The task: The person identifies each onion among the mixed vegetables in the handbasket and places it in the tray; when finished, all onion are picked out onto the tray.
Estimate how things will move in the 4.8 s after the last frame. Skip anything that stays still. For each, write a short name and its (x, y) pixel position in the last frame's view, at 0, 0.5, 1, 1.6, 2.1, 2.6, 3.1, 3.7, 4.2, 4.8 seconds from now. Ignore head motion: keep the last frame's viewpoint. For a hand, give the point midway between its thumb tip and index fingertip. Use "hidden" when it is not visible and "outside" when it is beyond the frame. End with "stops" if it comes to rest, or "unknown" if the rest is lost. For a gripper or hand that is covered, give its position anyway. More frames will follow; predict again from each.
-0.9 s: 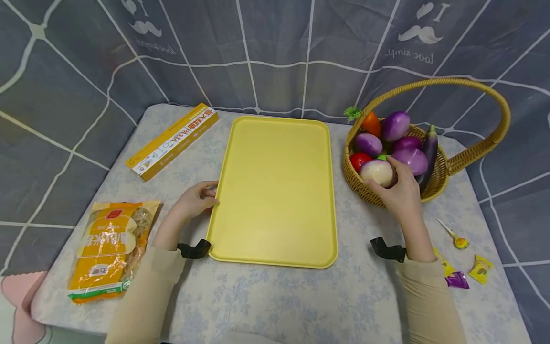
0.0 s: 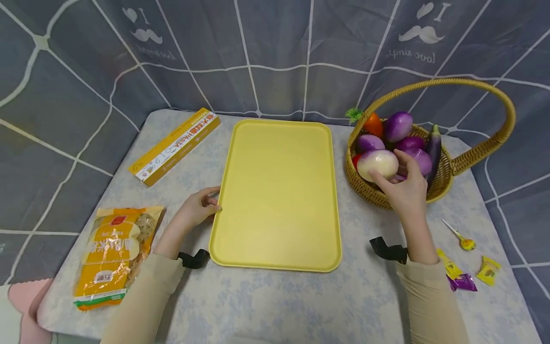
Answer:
white onion: (377, 165) (291, 143) (260, 151) stops
light purple onion: (419, 161) (419, 161) (419, 161) (419, 161) (419, 161) (417, 161) (412, 162) (411, 159) (327, 147) (295, 152)
right hand: (379, 160) (292, 137) (257, 140) (267, 142) (361, 150) (418, 156) (410, 158) (410, 155) (326, 146) (291, 150)

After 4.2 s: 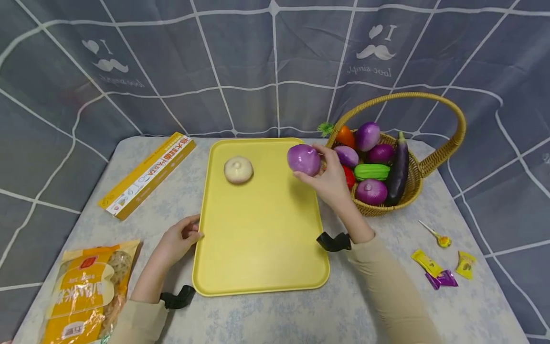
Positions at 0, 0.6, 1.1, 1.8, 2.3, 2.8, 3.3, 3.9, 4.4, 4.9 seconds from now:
light purple onion: (303, 160) (273, 167) stops
magenta onion with pale top: (371, 192) (371, 192) (371, 192) (371, 192) (371, 192) (370, 190) (370, 187) (320, 176) (252, 190) (241, 196)
right hand: (303, 159) (269, 165) (272, 162) (363, 166) (377, 178) (366, 187) (365, 185) (318, 177) (249, 190) (238, 195)

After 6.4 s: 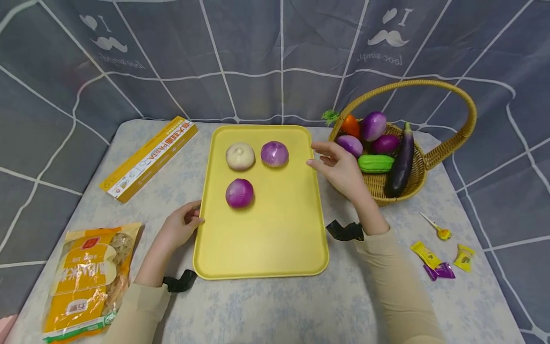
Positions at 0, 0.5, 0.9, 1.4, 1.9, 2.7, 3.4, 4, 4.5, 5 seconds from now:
dark violet onion: (373, 125) (373, 125) (375, 125) (374, 124) (357, 151) (281, 186) stops
right hand: (307, 153) (376, 121) (376, 116) (373, 120) (357, 147) (278, 186) (308, 163) (354, 141) stops

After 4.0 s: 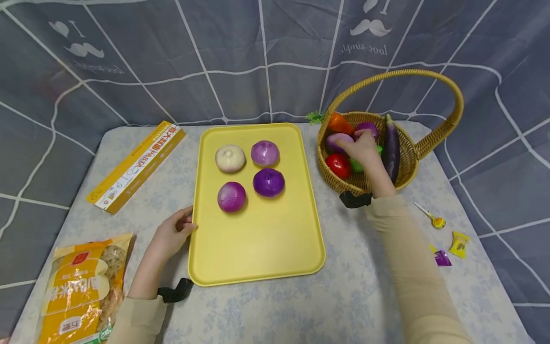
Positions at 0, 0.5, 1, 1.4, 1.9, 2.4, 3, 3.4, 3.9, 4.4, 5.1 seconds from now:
pale lilac onion: (339, 142) (338, 141) (346, 139) (314, 160) (250, 226) (238, 229) stops
right hand: (343, 136) (342, 135) (346, 136) (313, 159) (246, 226) (237, 231) (301, 165) (365, 119) (364, 120) (362, 129) (361, 125)

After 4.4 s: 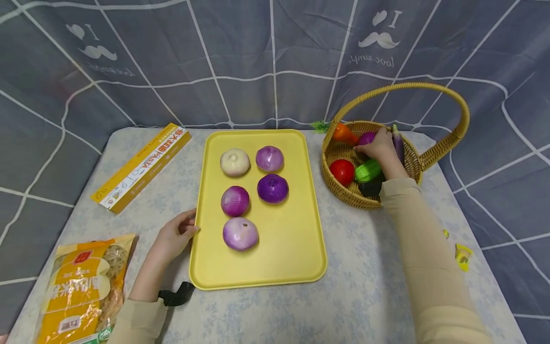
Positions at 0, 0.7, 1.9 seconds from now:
dark magenta onion: (368, 142) (371, 139) (283, 224)
right hand: (367, 137) (367, 134) (279, 223)

